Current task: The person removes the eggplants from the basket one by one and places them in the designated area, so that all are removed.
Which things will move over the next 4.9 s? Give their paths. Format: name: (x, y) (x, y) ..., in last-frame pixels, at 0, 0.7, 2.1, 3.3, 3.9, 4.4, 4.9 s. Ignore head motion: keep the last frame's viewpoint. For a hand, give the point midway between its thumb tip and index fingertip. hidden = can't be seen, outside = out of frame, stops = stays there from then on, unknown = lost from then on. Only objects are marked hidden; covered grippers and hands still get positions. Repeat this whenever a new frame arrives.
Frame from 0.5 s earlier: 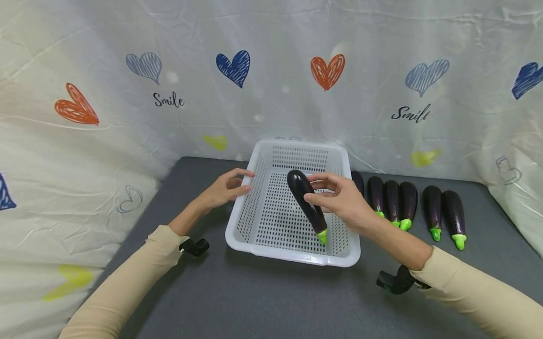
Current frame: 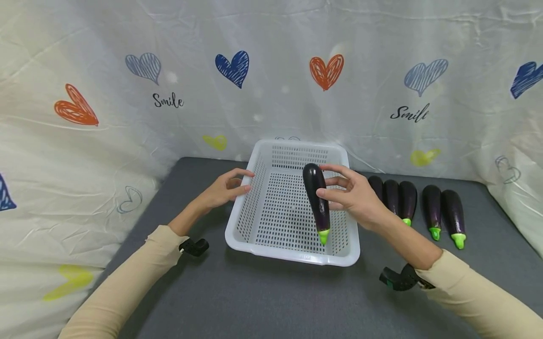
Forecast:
purple eggplant with green stem: (317, 201) (330, 194) (373, 198) (408, 209) (430, 215) (457, 214) (478, 217)
right hand: (317, 179) (333, 170) (380, 174) (416, 191) (434, 196) (462, 194) (482, 194)

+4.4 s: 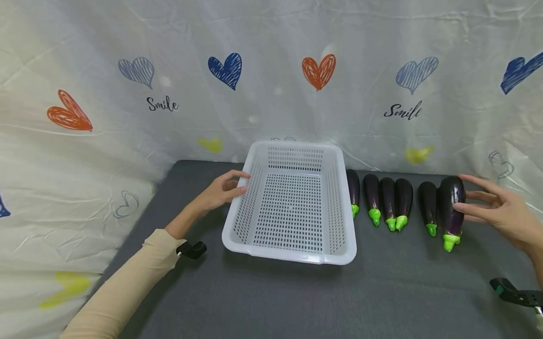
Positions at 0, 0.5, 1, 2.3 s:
purple eggplant with green stem: (451, 210) (472, 212) (479, 215) (472, 216)
right hand: (456, 190) (475, 190) (481, 193) (478, 199)

